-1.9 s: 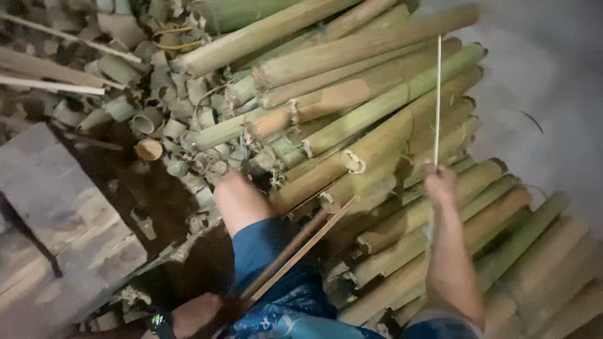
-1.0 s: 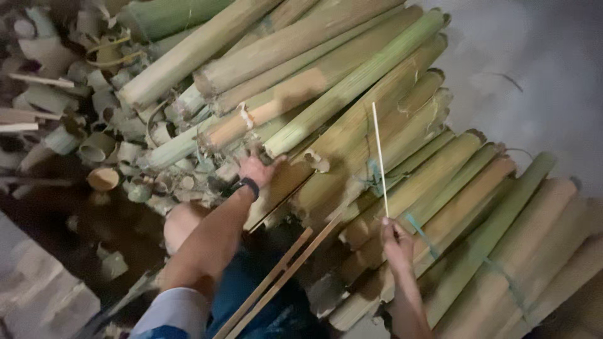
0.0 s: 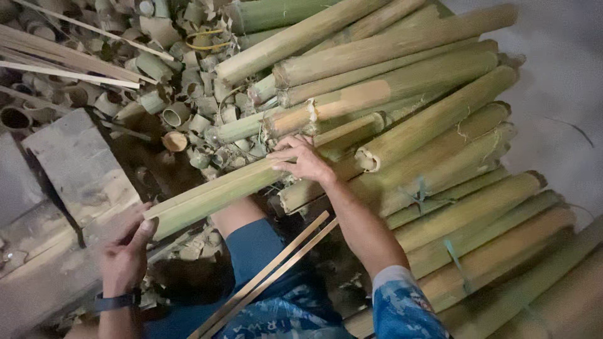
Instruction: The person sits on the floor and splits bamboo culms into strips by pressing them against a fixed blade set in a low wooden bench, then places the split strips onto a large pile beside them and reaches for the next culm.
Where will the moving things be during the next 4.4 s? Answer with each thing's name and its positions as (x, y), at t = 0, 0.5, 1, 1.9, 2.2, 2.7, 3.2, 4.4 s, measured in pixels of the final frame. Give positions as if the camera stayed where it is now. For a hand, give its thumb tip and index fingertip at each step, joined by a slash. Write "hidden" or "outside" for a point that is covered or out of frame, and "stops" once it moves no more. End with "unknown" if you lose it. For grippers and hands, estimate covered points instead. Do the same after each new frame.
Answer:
pale bamboo measuring strip: (259, 166) (267, 166) (232, 141) (205, 117) (204, 118) (206, 114) (204, 113) (207, 170)
light green bamboo culm: (264, 174) (276, 173) (248, 142) (232, 118) (231, 118) (233, 115) (230, 116) (235, 165)
left hand: (149, 224)/(146, 210) (159, 220)/(161, 213) (203, 194)/(177, 172) (182, 167)/(154, 148) (186, 168)/(145, 150) (192, 167)/(146, 146) (189, 162)/(140, 142) (87, 282)/(23, 284)
right hand: (273, 170)/(268, 157) (295, 160)/(286, 140) (268, 145)/(255, 129) (234, 141)/(224, 112) (236, 139)/(230, 111) (240, 136)/(237, 107) (225, 141)/(231, 107) (223, 178)/(225, 162)

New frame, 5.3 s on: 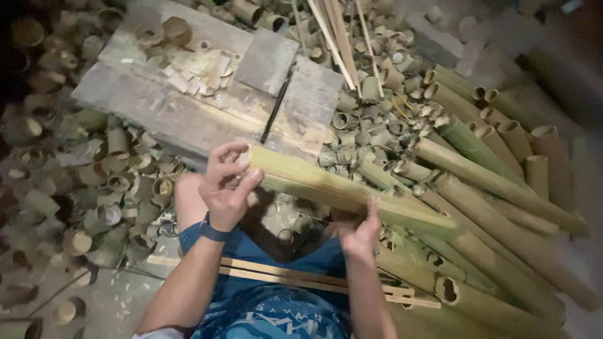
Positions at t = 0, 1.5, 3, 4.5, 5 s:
pale bamboo measuring strip: (344, 196) (376, 156) (388, 150) (442, 294) (436, 331)
light green bamboo culm: (349, 195) (379, 170) (386, 165) hidden hidden
left hand: (259, 172)/(248, 162) (331, 169)/(335, 136) (340, 152)/(345, 123) (398, 251)/(396, 237) (354, 256)/(362, 234)
right hand: (375, 198)/(364, 192) (398, 191)/(400, 172) (400, 187)/(413, 167) (430, 324)/(419, 332) (417, 330)/(402, 331)

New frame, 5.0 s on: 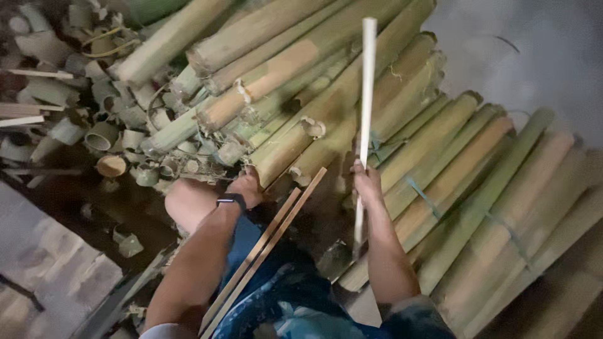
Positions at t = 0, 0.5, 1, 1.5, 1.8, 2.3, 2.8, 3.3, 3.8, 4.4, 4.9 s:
pale bamboo measuring strip: (365, 137) (326, 123) (310, 159) (171, 227) (168, 225) (182, 214) (199, 159) (159, 138) (129, 138) (122, 122) (135, 116)
thick yellow-green bamboo culm: (363, 113) (363, 113) (334, 132) (172, 240) (171, 238) (183, 228) (218, 163) (185, 138) (158, 138) (152, 128) (153, 126)
cracked yellowish bamboo culm: (287, 146) (274, 139) (269, 144) hidden hidden hidden hidden hidden hidden hidden hidden
left hand: (266, 189)/(250, 169) (257, 169)/(233, 145) (275, 186)/(269, 158) (75, 330)/(67, 300) outside outside/(71, 335) (148, 308)/(121, 306) (190, 284)/(152, 272) (134, 192)/(86, 185) (128, 188)/(85, 175) (131, 185)/(82, 167)
right hand: (355, 156)/(353, 168) (309, 144)/(318, 152) (301, 166)/(301, 172) (230, 189)/(223, 186) (198, 197)/(193, 195) (220, 189)/(200, 178) (246, 156)/(207, 140) (219, 147)/(177, 122) (196, 139)/(152, 113) (189, 130)/(157, 96) (192, 120)/(161, 89)

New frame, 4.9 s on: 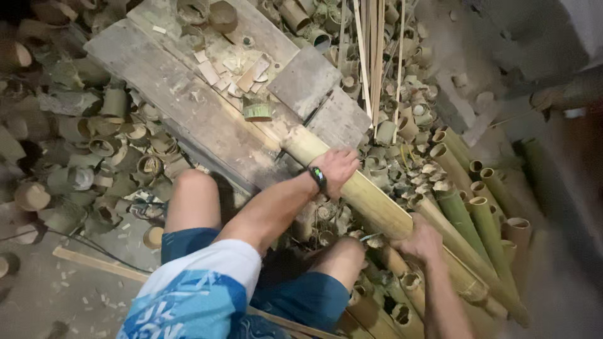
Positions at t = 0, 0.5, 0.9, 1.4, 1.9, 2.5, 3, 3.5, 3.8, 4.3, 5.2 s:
pale bamboo measuring strip: (396, 205) (390, 202) (399, 210) (402, 208) (405, 213) (359, 231) (342, 225) (319, 217) (318, 227) (416, 251) (376, 224)
thick yellow-green bamboo culm: (382, 209) (382, 213) (385, 211) (387, 214) (388, 213) (354, 244) (326, 220) (315, 228) (321, 229) (432, 249) (367, 237)
left hand: (338, 192)/(355, 164) (340, 182)/(351, 165) (339, 197)/(351, 163) (330, 192)/(346, 163) (336, 189)/(349, 156) (267, 158)/(260, 165) (192, 157)/(180, 108) (252, 181)/(229, 163) (242, 178)/(223, 165) (275, 183)/(259, 150) (347, 205)/(340, 207)
right hand: (392, 242)/(409, 217) (390, 243)/(406, 218) (390, 241)/(405, 219) (386, 239)/(401, 219) (388, 235)/(400, 217) (359, 271)/(372, 244) (340, 256)/(358, 222) (355, 240)/(360, 225) (332, 255)/(325, 252) (444, 256)/(444, 242) (353, 253)/(381, 227)

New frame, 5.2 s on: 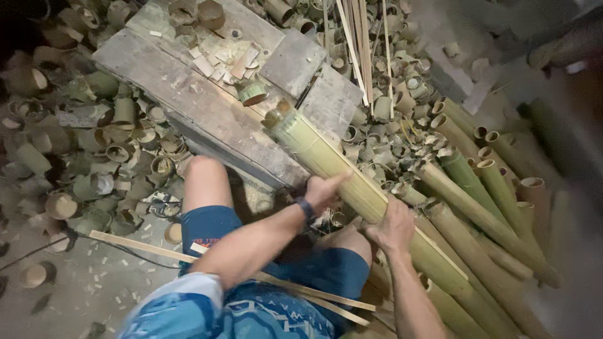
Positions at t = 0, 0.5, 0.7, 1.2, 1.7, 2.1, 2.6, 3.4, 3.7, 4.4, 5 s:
pale bamboo measuring strip: (382, 192) (385, 173) (384, 171) (390, 173) (398, 176) (396, 172) (405, 177) (368, 213) (367, 225) (377, 239) outside
thick yellow-green bamboo culm: (375, 205) (377, 184) (377, 183) (379, 183) (379, 182) (382, 180) (387, 179) (364, 227) (363, 240) (368, 249) (498, 214)
short bamboo end offcut: (278, 118) (278, 120) (278, 121) (279, 120) (279, 120) (280, 118) (282, 116) (226, 124) (219, 75) hidden hidden
left hand: (351, 177)/(345, 182) (333, 176)/(345, 145) (333, 172)/(345, 147) (336, 162)/(343, 139) (339, 163)/(353, 136) (343, 166)/(354, 136) (338, 173)/(352, 135) (235, 147)/(228, 93) (241, 78)/(217, 48) (254, 212)/(286, 173) (467, 185)/(487, 162)
right hand: (364, 222)/(387, 194) (377, 207)/(388, 185) (379, 206)/(390, 178) (384, 208)/(399, 174) (389, 208)/(401, 183) (392, 208)/(403, 177) (390, 201)/(401, 179) (353, 242)/(371, 219) (356, 257)/(365, 226) (349, 258)/(377, 233) outside

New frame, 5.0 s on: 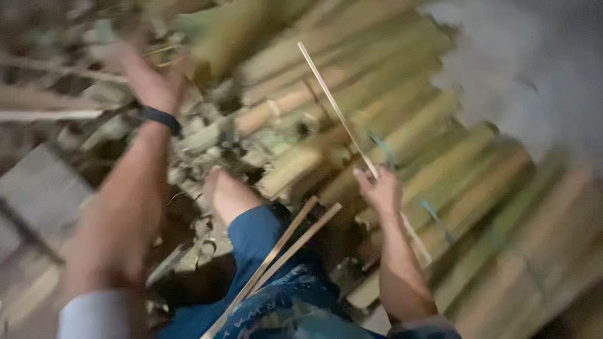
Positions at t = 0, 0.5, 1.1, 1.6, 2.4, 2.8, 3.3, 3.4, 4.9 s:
pale bamboo measuring strip: (363, 155) (391, 217) (400, 227) (382, 180) (208, 301) (197, 304) stops
cracked yellowish bamboo culm: (301, 162) (301, 162) (301, 162) (350, 133) (214, 188) (220, 195) (218, 200) (225, 203) (193, 134)
tan bamboo strip: (264, 266) (264, 266) (264, 266) (264, 266) (264, 266) (243, 318) (233, 269) (216, 238) (211, 99)
left hand: (186, 56)/(151, 26) (263, 197)/(261, 182) (279, 192)/(263, 160) (263, 199)/(255, 180) outside/(95, 301) outside/(105, 322) outside/(108, 329) outside/(108, 329) (145, 175)/(134, 170)
right hand: (356, 173)/(367, 179) (370, 211)/(387, 221) (389, 222)/(389, 229) (376, 187)/(373, 189) (230, 305)/(217, 296) (256, 308)/(256, 300) (248, 245)/(256, 238) (239, 212)/(237, 204) (243, 118)/(225, 95)

